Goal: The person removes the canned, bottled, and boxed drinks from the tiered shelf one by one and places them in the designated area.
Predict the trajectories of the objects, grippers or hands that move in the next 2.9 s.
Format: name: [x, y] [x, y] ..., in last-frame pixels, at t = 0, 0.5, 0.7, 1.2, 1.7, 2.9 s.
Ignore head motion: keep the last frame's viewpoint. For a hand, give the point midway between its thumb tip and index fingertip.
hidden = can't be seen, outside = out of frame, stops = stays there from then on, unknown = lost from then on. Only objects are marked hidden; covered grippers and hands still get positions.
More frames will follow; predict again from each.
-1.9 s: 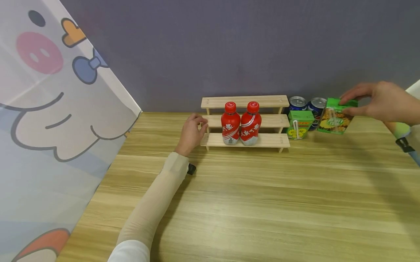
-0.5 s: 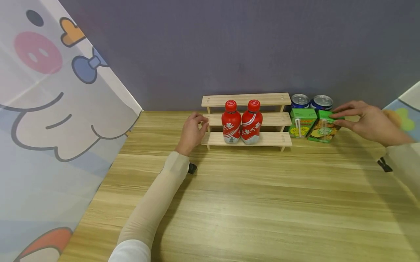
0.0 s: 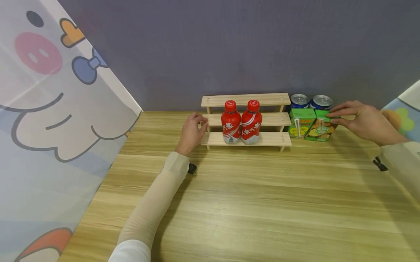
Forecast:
right hand: [336, 119] [333, 117] [333, 119] [327, 113] [304, 109] [254, 109]

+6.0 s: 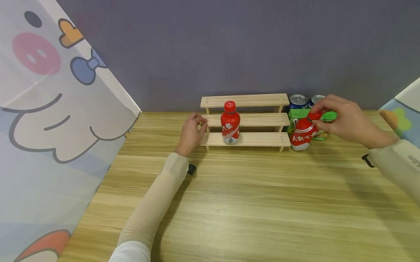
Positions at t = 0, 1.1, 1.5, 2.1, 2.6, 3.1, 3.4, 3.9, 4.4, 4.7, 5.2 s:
red drink bottle: [230, 124] [230, 124] [230, 124] [230, 124] [230, 125] [241, 127] [252, 128] [267, 133] [284, 143] [309, 154] [335, 140]
right hand: [319, 120] [279, 116] [253, 113] [229, 109] [228, 111] [242, 111] [255, 112] [274, 117] [298, 130] [322, 143] [353, 128]

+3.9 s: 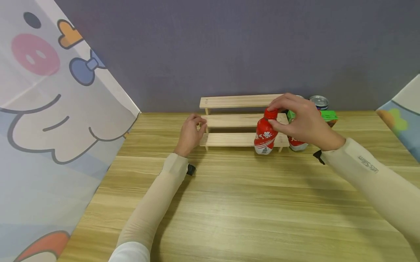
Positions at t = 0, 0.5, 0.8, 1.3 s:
red drink bottle: [266, 133] [283, 144] [307, 154] [333, 141]
right hand: [272, 118] [296, 131] [320, 143] [351, 128]

